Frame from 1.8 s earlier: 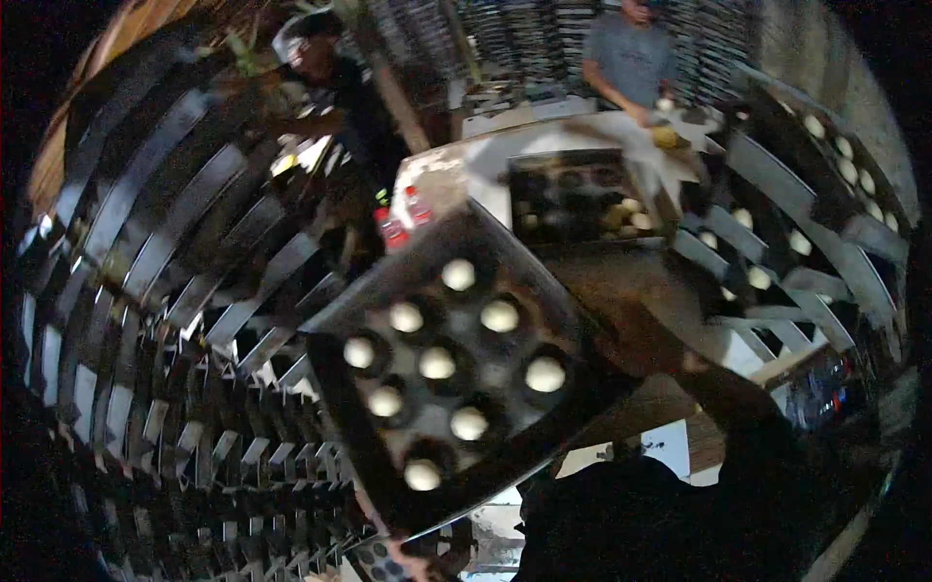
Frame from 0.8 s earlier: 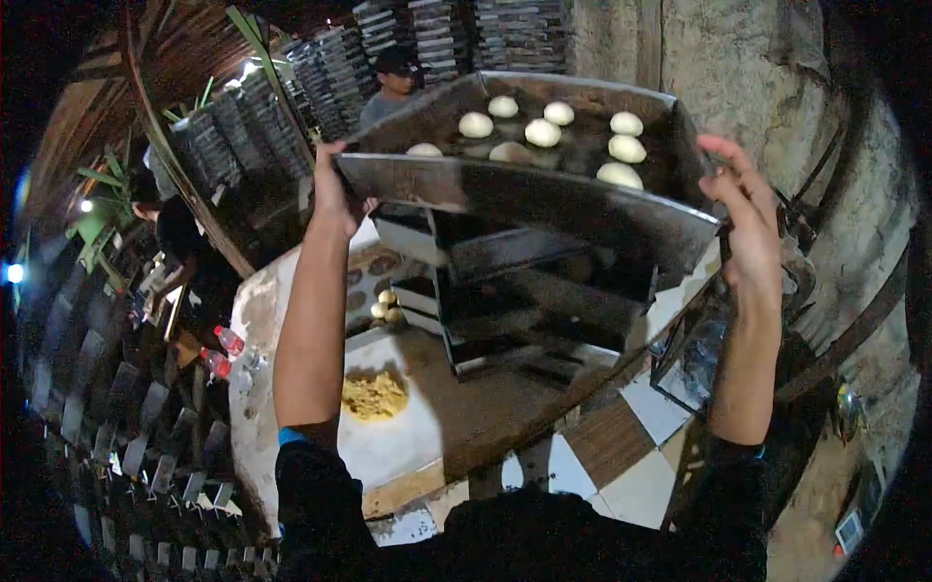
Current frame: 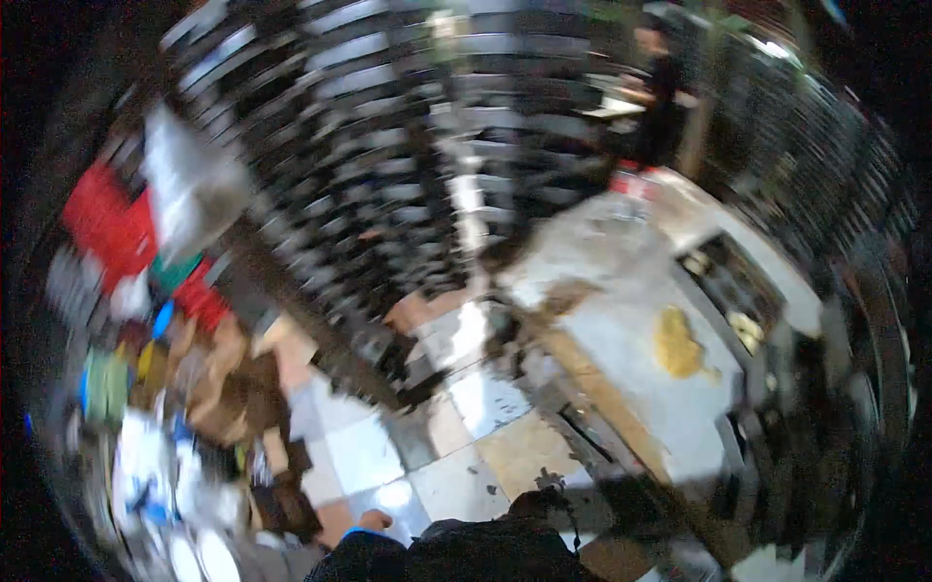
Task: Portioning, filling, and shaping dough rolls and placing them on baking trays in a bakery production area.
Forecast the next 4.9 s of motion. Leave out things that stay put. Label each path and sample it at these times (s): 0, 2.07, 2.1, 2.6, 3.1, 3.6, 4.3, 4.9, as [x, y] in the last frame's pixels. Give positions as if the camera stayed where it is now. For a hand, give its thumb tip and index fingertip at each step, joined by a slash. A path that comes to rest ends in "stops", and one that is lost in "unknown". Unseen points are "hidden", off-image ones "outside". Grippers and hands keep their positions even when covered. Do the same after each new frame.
left hand: [398, 527]/[397, 522] outside outside outside outside outside outside outside
right hand: [669, 526]/[669, 522] outside outside unknown

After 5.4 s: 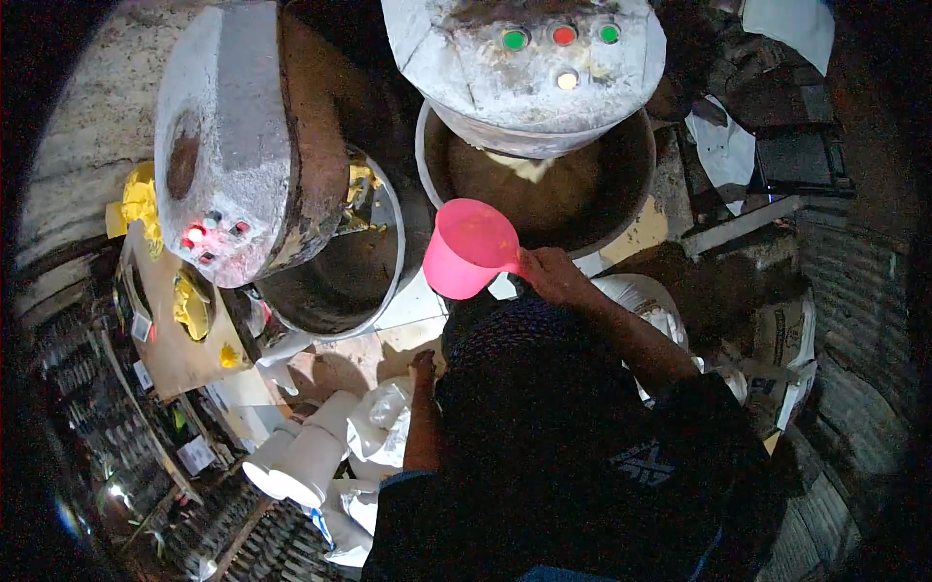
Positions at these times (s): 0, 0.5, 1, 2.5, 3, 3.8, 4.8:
pink plastic scoop: [472, 249] [457, 259] [463, 258] [449, 271] [442, 274] [440, 274] [434, 278]
right hand: [520, 267]/[518, 264] [503, 256]/[508, 281] [513, 257]/[502, 269] [504, 266]/[496, 279] [502, 268]/[492, 280] [500, 271]/[497, 288] [495, 271]/[498, 288]

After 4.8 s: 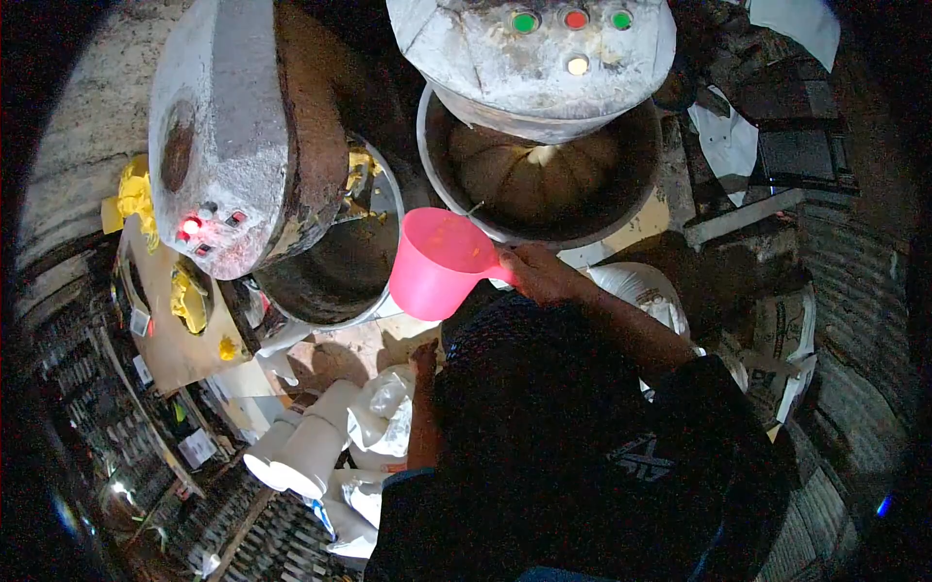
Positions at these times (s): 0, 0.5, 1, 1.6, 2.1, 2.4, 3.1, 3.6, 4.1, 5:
pink plastic scoop: [440, 263] [444, 263] [439, 267] [451, 256] [512, 219] [507, 188] [134, 162] [117, 275] hidden hidden
left hand: [437, 340]/[435, 347] [438, 341]/[437, 338] [431, 342]/[432, 340] [435, 345]/[430, 342] [428, 346]/[421, 347] [436, 364]/[429, 364] [410, 413]/[410, 409] [314, 400]/[320, 395] [239, 431]/[244, 431] [232, 438]/[236, 438]
right hand: [503, 258]/[505, 275] [507, 260]/[499, 276] [500, 262]/[486, 269] [510, 263]/[500, 263] [558, 223]/[547, 251] [555, 203]/[552, 238] [167, 109]/[185, 110] [144, 270]/[148, 254] [196, 421]/[194, 419] [164, 399]/[164, 399]

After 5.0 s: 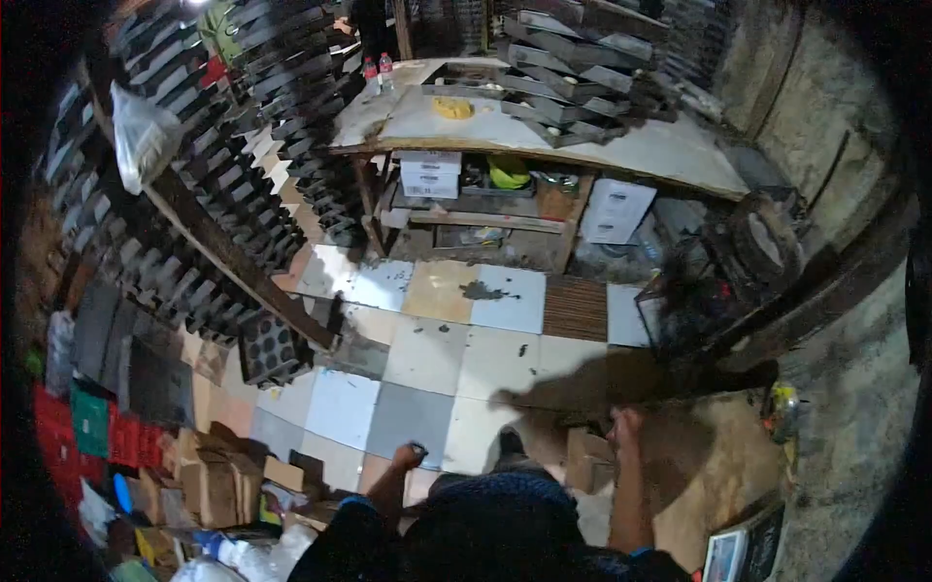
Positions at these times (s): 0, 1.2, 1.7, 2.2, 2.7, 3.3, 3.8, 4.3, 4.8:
metal baking tray with dark round marks: [469, 79] [469, 79] [465, 67] [375, 112] [364, 135] stops
pale dough ball: hidden hidden hidden [386, 139] [375, 160] [384, 112] [371, 98] [401, 130] [424, 111]
pale dough ball: hidden hidden hidden [362, 134] [356, 158] [371, 138] stops
left hand: [415, 461]/[410, 455] [345, 298]/[347, 302] [313, 238]/[311, 241] [334, 132]/[322, 134] [339, 159]/[315, 159] [387, 105]/[371, 93] [372, 97]/[362, 95] [390, 122]/[400, 125] [419, 106]/[420, 113]
right hand: [600, 404]/[604, 413] [457, 91]/[455, 97] [469, 56]/[467, 62] [453, 111]/[453, 115] [412, 139]/[415, 134] [398, 107]/[394, 111] [373, 92]/[371, 90] [405, 114]/[400, 122] [459, 127]/[459, 127]

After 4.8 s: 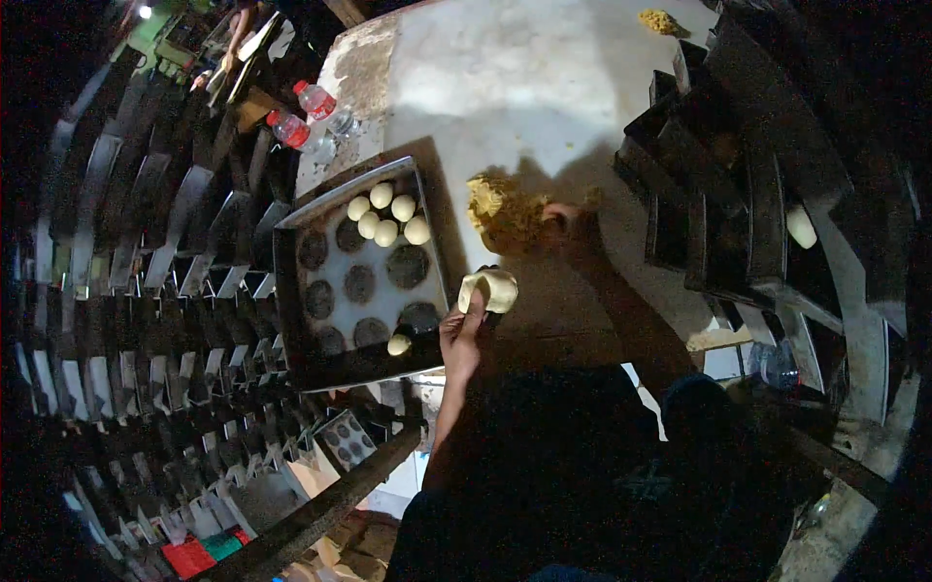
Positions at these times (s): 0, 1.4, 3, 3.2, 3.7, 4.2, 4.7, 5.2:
pale dough ball: [489, 291] [371, 476] [348, 289] [356, 280] stops
pale dough ball: [398, 345] [398, 345] [398, 345] [400, 337] [413, 304] [395, 374] [434, 347] [475, 273]
left hand: [478, 305]/[481, 297] [395, 474]/[352, 460] [405, 345]/[398, 336] [420, 330]/[414, 313] [415, 304]/[398, 278] [376, 382]/[398, 373] [403, 362]/[424, 347] [463, 277]/[475, 283]
right hand: [551, 226]/[546, 214] [383, 502]/[369, 484] [357, 301]/[335, 280] [369, 276]/[358, 254] [424, 327]/[403, 281] [396, 356]/[396, 334] [520, 241]/[525, 224] [516, 252]/[504, 244]

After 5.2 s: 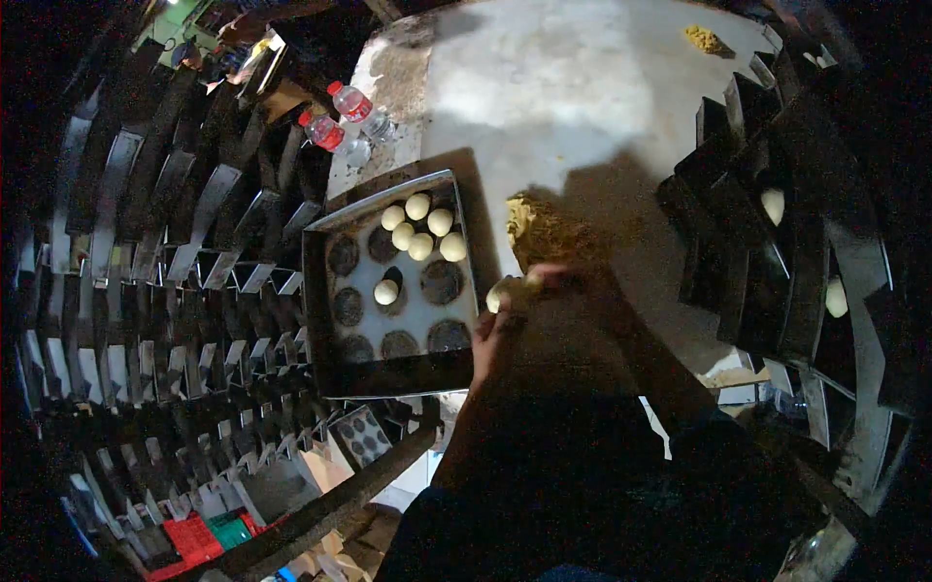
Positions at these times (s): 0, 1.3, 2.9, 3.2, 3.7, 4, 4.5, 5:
pale dough ball: [508, 297] [406, 500] [388, 353] stops
pale dough ball: [421, 246] [421, 246] [421, 246] [429, 243] [462, 346] [431, 423] [454, 430] [494, 306]
left hand: [498, 304]/[508, 309] [395, 530]/[393, 492] [369, 354]/[357, 336] [428, 256]/[410, 250] [483, 350]/[463, 307] [436, 433]/[402, 389] [442, 426]/[463, 420] [485, 320]/[493, 298]
right hand: [551, 281]/[539, 272] [406, 519]/[388, 509] [400, 355]/[389, 334] [470, 354]/[463, 335] [478, 365]/[466, 312] [437, 410]/[428, 390] [453, 383]/[449, 379] [563, 247]/[562, 233]

